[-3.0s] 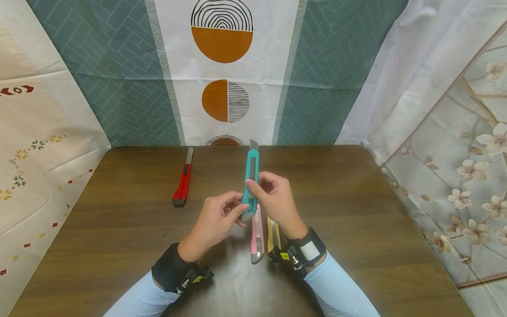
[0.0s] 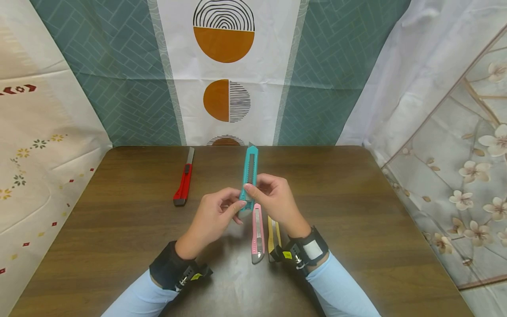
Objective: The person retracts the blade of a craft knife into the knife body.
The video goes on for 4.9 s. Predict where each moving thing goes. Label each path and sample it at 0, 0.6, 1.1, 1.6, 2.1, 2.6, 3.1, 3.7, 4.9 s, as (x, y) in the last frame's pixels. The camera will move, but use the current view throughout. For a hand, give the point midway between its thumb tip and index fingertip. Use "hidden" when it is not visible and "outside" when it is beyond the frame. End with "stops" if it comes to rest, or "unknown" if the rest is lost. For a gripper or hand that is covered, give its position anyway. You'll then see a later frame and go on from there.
teal craft knife: (250, 180) (249, 180) (249, 180) (250, 180) (249, 179) (247, 179) (247, 178) (247, 178) (238, 229)
left hand: (245, 203) (245, 203) (244, 201) (244, 200) (243, 200) (241, 199) (243, 199) (245, 201) (237, 249)
right hand: (242, 188) (242, 188) (242, 188) (242, 188) (242, 188) (240, 189) (240, 188) (241, 188) (243, 208)

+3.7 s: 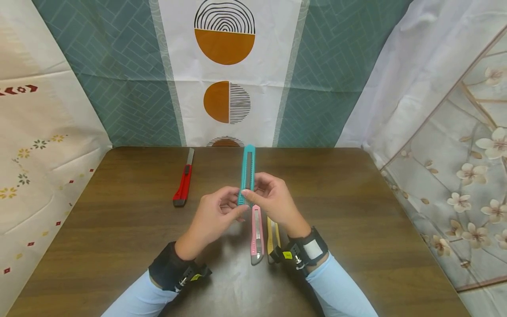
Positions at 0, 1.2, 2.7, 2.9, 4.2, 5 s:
teal craft knife: (247, 179) (237, 231) (234, 235) (236, 244) stops
red craft knife: (185, 183) (185, 183) (185, 183) (185, 183) (196, 184) (243, 197)
left hand: (244, 202) (236, 249) (230, 245) (193, 198) (193, 197) (244, 216)
right hand: (241, 189) (243, 209) (237, 209) (234, 199) (228, 199) (238, 177)

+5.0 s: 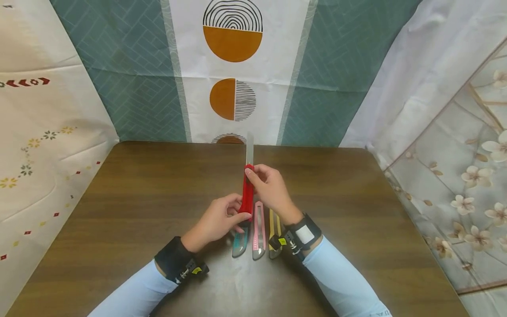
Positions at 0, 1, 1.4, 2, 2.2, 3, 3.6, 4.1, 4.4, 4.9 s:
red craft knife: (248, 192) (257, 192) stops
right hand: (243, 173) (252, 169) stops

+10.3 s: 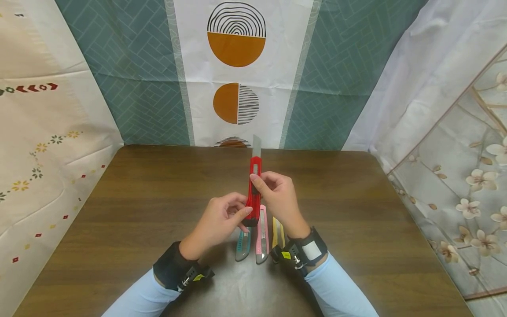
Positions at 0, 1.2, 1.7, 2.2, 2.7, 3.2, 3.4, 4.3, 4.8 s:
red craft knife: (254, 191) (253, 189) (253, 188) (252, 188) (250, 186) (250, 186) stops
left hand: (251, 210) (249, 209) (248, 207) (248, 207) (247, 206) (246, 204) (246, 204) (245, 202) (244, 201)
right hand: (248, 180) (246, 183) (246, 184) (246, 185) (244, 185) (244, 186) (243, 187) (243, 189) (241, 191)

